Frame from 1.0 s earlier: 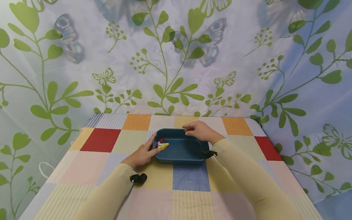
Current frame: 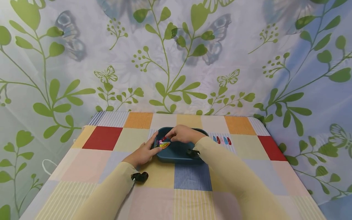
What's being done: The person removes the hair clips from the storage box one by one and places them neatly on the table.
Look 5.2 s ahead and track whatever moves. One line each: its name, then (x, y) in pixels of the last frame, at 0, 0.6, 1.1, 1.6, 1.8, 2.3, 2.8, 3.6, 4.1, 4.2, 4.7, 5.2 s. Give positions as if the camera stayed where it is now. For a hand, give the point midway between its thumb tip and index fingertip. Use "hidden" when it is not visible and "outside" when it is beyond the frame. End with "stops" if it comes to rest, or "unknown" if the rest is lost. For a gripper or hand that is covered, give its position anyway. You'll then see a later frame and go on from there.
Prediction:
yellow hair clip: (165, 144) (165, 146) (165, 146) (167, 146) (168, 146) (168, 145) (167, 145) (170, 141) (177, 132) (181, 130) (201, 124) (221, 126)
right hand: (170, 140) (169, 146) (170, 148) (170, 149) (170, 147) (169, 147) (170, 146) (170, 140) (178, 132) (181, 130) (202, 124) (222, 125)

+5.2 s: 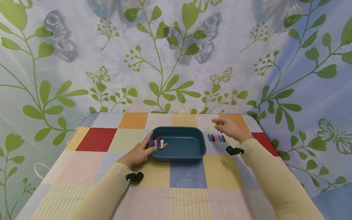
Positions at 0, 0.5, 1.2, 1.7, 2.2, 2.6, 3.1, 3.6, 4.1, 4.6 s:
yellow hair clip: (215, 124) (225, 130) (227, 138) stops
right hand: (216, 124) (227, 130) (230, 137) (229, 138) (229, 139) (231, 138) (230, 139) (230, 138) (231, 137) (230, 132)

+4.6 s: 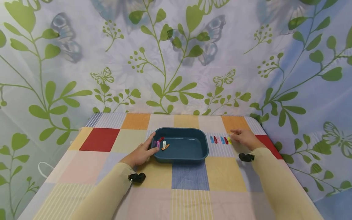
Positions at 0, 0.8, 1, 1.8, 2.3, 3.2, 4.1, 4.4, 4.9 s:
right hand: (233, 134) (200, 123) (192, 125) (174, 133) (169, 138) (167, 147) stops

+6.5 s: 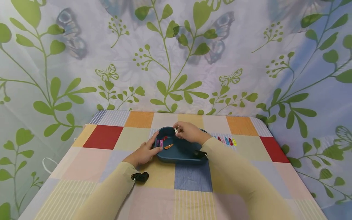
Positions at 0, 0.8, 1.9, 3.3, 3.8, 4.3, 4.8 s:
white hair clip: (176, 131) (202, 124) (238, 134) (239, 141) stops
right hand: (177, 132) (203, 123) (239, 132) (241, 141) stops

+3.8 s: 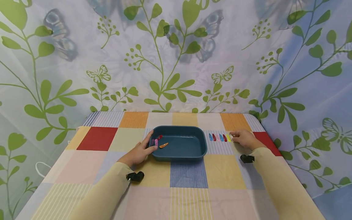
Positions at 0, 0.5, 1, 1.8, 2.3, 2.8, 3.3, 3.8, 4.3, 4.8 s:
right hand: (234, 137) (234, 137) (234, 138) (234, 138) (234, 138) (235, 138) (235, 136) (211, 121) (178, 128) (167, 137)

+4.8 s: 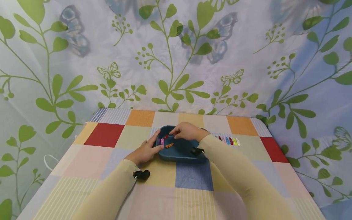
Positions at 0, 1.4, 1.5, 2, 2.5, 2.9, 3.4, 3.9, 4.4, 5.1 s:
orange hair clip: (169, 145) (169, 145) (169, 145) (169, 145) (168, 144) (168, 140) (169, 137) (175, 131) (183, 127) (205, 123)
right hand: (174, 137) (171, 146) (171, 146) (170, 147) (169, 146) (169, 141) (171, 138) (175, 133) (184, 129) (205, 123)

